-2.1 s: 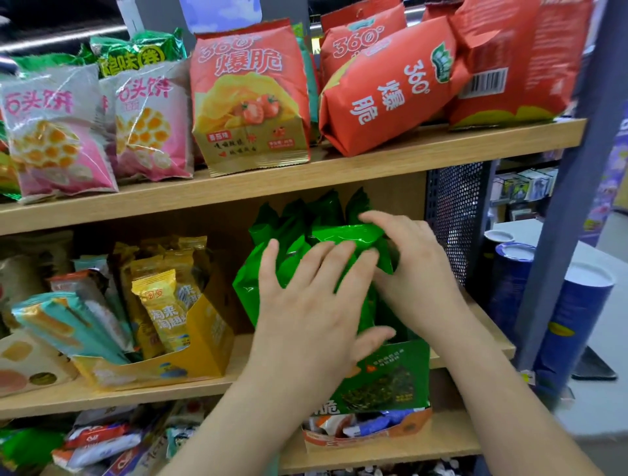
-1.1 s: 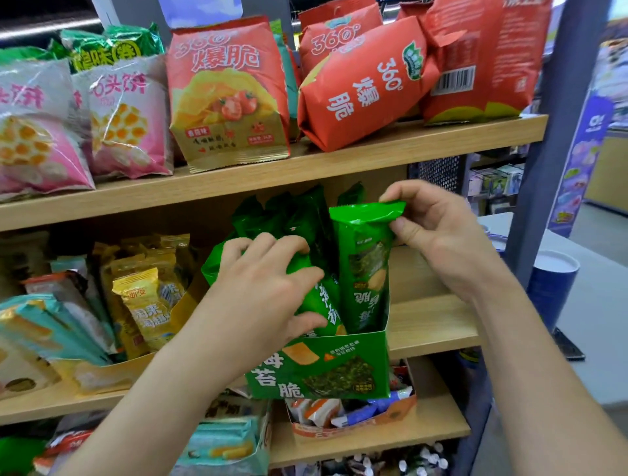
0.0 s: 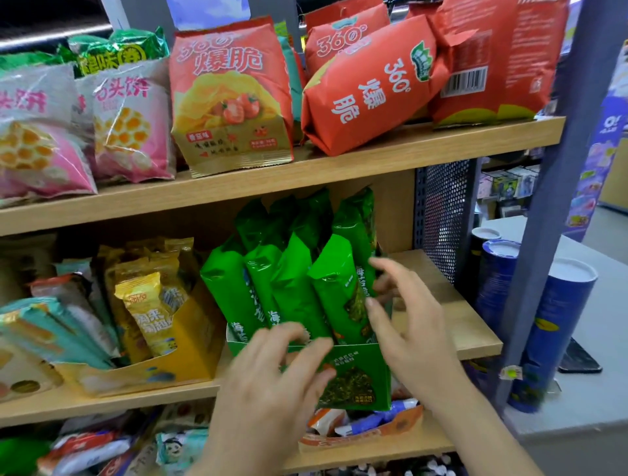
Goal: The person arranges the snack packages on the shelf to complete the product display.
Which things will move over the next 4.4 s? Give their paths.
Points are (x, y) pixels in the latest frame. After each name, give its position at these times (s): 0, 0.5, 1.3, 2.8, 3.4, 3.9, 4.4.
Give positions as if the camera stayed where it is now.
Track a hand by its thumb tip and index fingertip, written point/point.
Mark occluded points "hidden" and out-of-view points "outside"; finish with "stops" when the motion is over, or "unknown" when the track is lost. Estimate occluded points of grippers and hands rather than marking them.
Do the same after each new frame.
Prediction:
green seaweed snack display box: (329, 371) (333, 330) (320, 330) (339, 317) (328, 328) (329, 332) (292, 348)
green seaweed snack packet: (339, 290) (339, 290) (369, 245) (409, 225) (358, 260) (367, 256) (369, 255)
left hand: (327, 371)/(327, 339) (246, 328)/(252, 305) (272, 302)/(237, 269) (337, 295)/(315, 257) (312, 287)/(303, 269) (331, 283)/(325, 284) (265, 312)/(265, 304)
right hand: (367, 300)/(366, 260) (286, 357)/(269, 326) (356, 256)/(382, 255) (435, 223)/(501, 181) (355, 271)/(356, 208) (363, 272)/(367, 242) (276, 306)/(287, 295)

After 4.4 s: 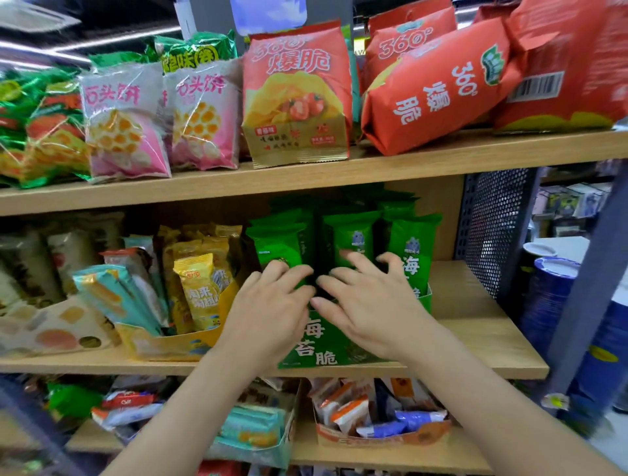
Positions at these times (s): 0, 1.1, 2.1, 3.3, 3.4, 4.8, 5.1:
green seaweed snack packet: hidden (199, 390) (199, 390) (220, 391) (221, 389) (265, 446) (353, 294)
teal snack display box: (253, 430) (213, 422) (231, 433) (237, 447) (238, 446) (249, 409) (261, 411)
white snack packet with orange ends: hidden hidden hidden (218, 450) (217, 450) (251, 387) (251, 387)
left hand: (304, 301)/(304, 295) (147, 475)/(169, 457) (213, 460)/(196, 468) (221, 448)/(182, 433) (220, 449)/(182, 436) (249, 422)/(211, 403) (265, 372)/(279, 369)
right hand: (316, 296)/(325, 288) (230, 451)/(225, 436) outside (230, 403)/(247, 392) (225, 404)/(247, 398) (284, 453)/(284, 428) (352, 306)/(370, 280)

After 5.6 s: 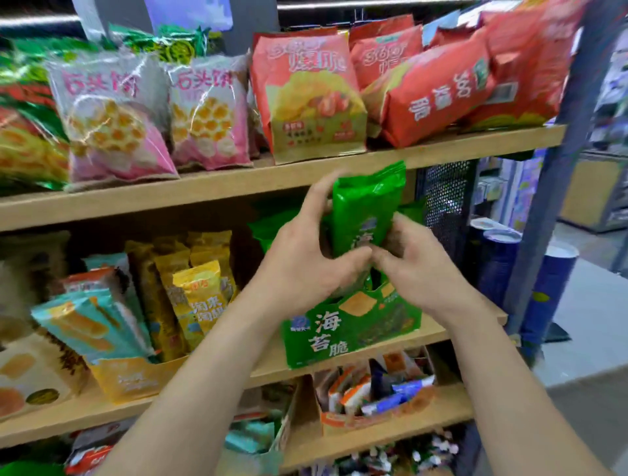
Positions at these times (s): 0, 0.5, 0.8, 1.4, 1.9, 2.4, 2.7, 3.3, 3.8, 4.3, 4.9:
green seaweed snack display box: (351, 322) (351, 322) (351, 322) (351, 322) (329, 322) (352, 313) stops
green seaweed snack packet: (363, 221) (316, 255) (318, 244) (324, 251) (315, 244) stops
green seaweed snack packet: outside outside outside outside outside outside outside outside outside outside (220, 353)
left hand: (368, 249)/(350, 174) (318, 269)/(300, 226) (318, 260)/(292, 185) (302, 237)/(299, 199) (298, 269)/(296, 265) (174, 429)/(203, 409) outside outside/(23, 455) outside outside (136, 397)/(154, 376)
right hand: (355, 248)/(345, 223) (337, 253)/(347, 242) (361, 264)/(370, 220) (349, 266)/(363, 226) (332, 273)/(342, 255) (252, 357)/(247, 338) (140, 474)/(135, 460) outside/(78, 451) outside/(92, 449) outside (165, 401)/(235, 354)

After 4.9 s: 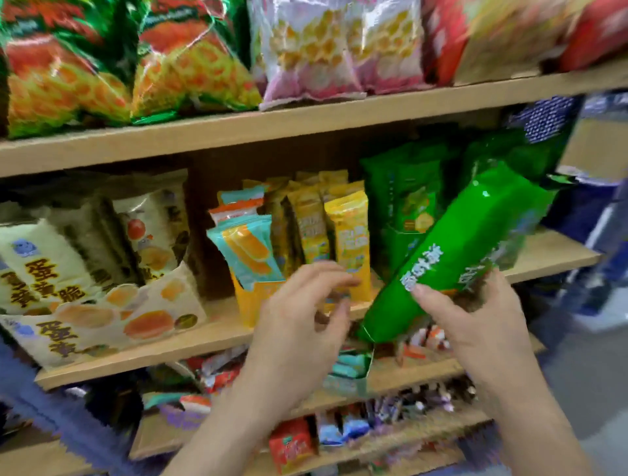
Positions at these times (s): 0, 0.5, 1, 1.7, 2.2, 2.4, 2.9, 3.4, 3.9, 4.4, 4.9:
green seaweed snack display box: (412, 250) (419, 265) (419, 282) (419, 282) (419, 282) (419, 282) (441, 257) (464, 231) stops
green seaweed snack packet: (456, 250) (529, 151) (457, 187) (456, 204) (440, 208) (471, 182) stops
orange snack display box: (427, 348) (427, 348) (427, 348) (427, 348) (427, 348) (427, 348) (427, 348) (427, 348) (434, 337) (450, 335) (448, 335)
left hand: (345, 299)/(357, 282) (434, 238)/(428, 219) (500, 168)/(474, 110) (472, 218)/(471, 167) (464, 222)/(456, 163) (463, 222)/(451, 167) (460, 251)/(442, 218) (462, 345)/(468, 335) (420, 369)/(422, 362) (442, 358)/(433, 352) (450, 345)/(441, 316)
right hand: (399, 294)/(427, 264) (487, 176)/(521, 156) (447, 227)/(476, 204) (473, 182)/(472, 143) (505, 197)/(503, 142) (512, 187)/(580, 119) (533, 181)/(510, 186) (531, 299)/(521, 287) (498, 349)/(488, 321) (496, 357)/(500, 329) (489, 355)/(480, 334)

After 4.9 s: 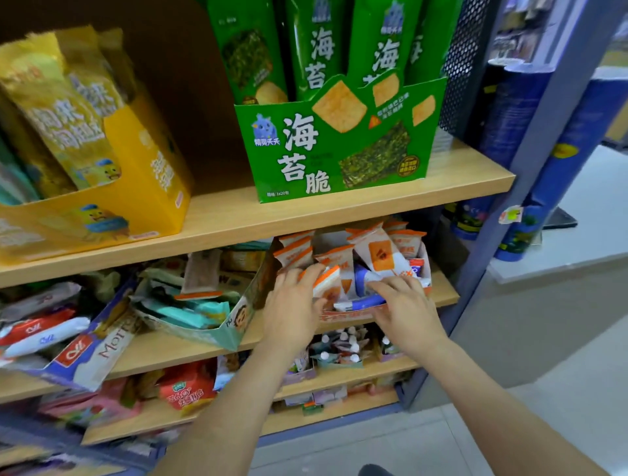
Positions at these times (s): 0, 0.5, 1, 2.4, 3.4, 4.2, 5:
purple and white snack display box: (83, 348) (83, 348) (83, 348) (83, 348) (60, 369) outside outside
bunch of blue and white snack packets: (365, 296) (377, 298) (395, 283) (195, 359) (106, 374) (58, 355) (39, 352)
left hand: (324, 294)/(319, 259) (333, 329)/(355, 297) (354, 284)/(358, 281) (113, 356)/(118, 350) outside/(5, 360) outside outside
right hand: (373, 305)/(370, 281) (395, 290)/(388, 280) (430, 248)/(428, 247) (174, 300)/(160, 354) (43, 395)/(52, 346) outside outside/(3, 327)

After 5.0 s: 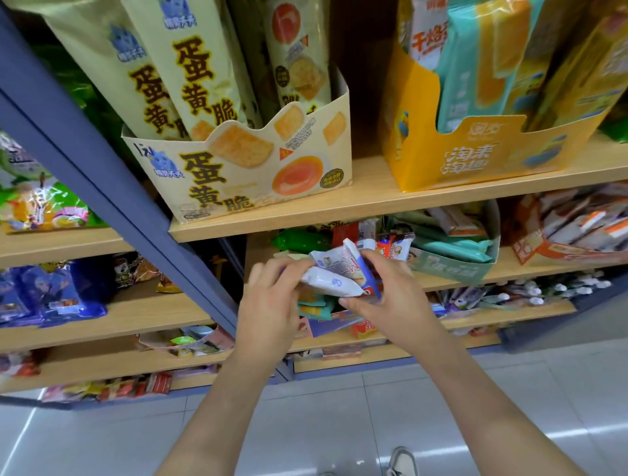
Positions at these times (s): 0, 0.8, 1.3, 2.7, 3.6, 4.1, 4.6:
green seaweed snack display box: (616, 128) (616, 128) (616, 128) (616, 128) outside outside outside
green seaweed snack packet: (302, 239) (305, 240) (285, 245) (386, 243) outside outside outside
left hand: (291, 284)/(307, 261) (279, 244)/(280, 243) (248, 255)/(251, 248) (387, 360)/(345, 237) outside outside outside
right hand: (339, 297)/(359, 248) (340, 290)/(355, 248) (339, 288)/(355, 251) (404, 254)/(369, 222) outside outside outside

